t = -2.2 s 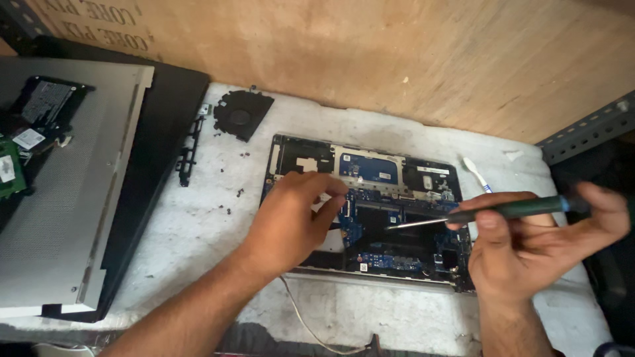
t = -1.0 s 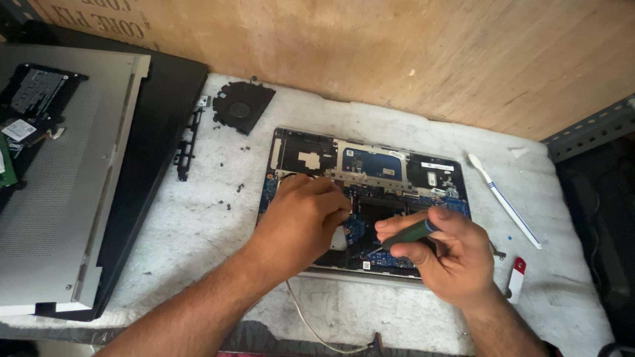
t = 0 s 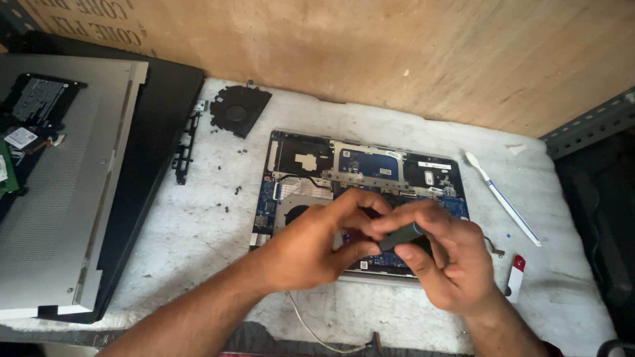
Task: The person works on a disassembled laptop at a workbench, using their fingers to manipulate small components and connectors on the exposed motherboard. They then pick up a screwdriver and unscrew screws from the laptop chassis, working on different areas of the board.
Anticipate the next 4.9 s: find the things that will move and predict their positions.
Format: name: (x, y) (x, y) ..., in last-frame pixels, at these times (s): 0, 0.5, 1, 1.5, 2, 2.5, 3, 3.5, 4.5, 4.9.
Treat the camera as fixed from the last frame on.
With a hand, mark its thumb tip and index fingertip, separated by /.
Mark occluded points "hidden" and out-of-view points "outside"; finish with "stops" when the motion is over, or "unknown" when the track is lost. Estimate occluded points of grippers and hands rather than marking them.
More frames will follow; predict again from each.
green-handled screwdriver: (397, 238) (399, 239) (404, 236) (405, 234) (410, 237) (414, 237) (420, 225) (422, 223) (428, 216) (433, 215)
left hand: (378, 255)/(386, 213) (383, 261)/(400, 212) (388, 256)/(402, 201) (375, 226)/(388, 193) (236, 165)/(247, 160) (234, 188)/(235, 191) (211, 186)/(218, 184) (225, 184)/(230, 186) (235, 198)/(239, 198) (232, 207)/(235, 203)
right hand: (401, 257)/(421, 216) (399, 255)/(422, 217) (402, 255)/(424, 219) (416, 247)/(424, 208) (415, 248)/(434, 210) (414, 249)/(445, 216) (416, 238)/(450, 200) (414, 233)/(453, 193) (422, 225)/(458, 179) (426, 223)/(461, 178)

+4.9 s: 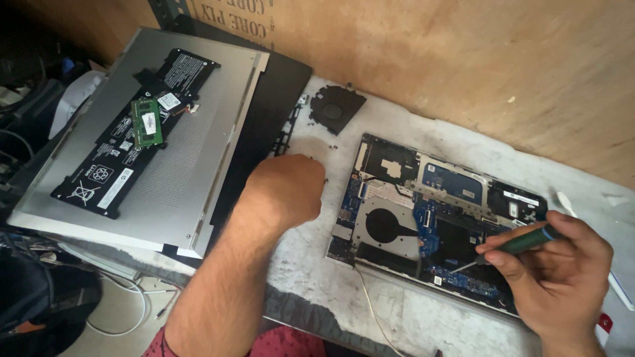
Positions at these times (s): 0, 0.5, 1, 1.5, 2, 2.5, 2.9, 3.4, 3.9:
green-handled screwdriver: (508, 247) (512, 247) (535, 240) (524, 256) (525, 259) (533, 272) (536, 270) (533, 283) (526, 282)
tiny black screw: hidden hidden hidden (424, 218) (446, 220) (446, 204) (451, 214) (448, 216) (447, 219)
left hand: (301, 196)/(304, 194) (347, 163)/(344, 172) (407, 190)/(398, 206) (416, 216)/(421, 222) (433, 216)/(436, 225) (430, 198)/(437, 208) (430, 207)/(442, 213) (426, 207)/(438, 222) (425, 207)/(434, 218)
right hand: (496, 254)/(550, 215) (503, 252)/(563, 214) (528, 238)/(619, 228) (524, 253)/(596, 261) (538, 265)/(603, 278) (527, 285)/(542, 278) (531, 261)/(553, 264) (531, 287)/(545, 293) (526, 302)/(540, 293)

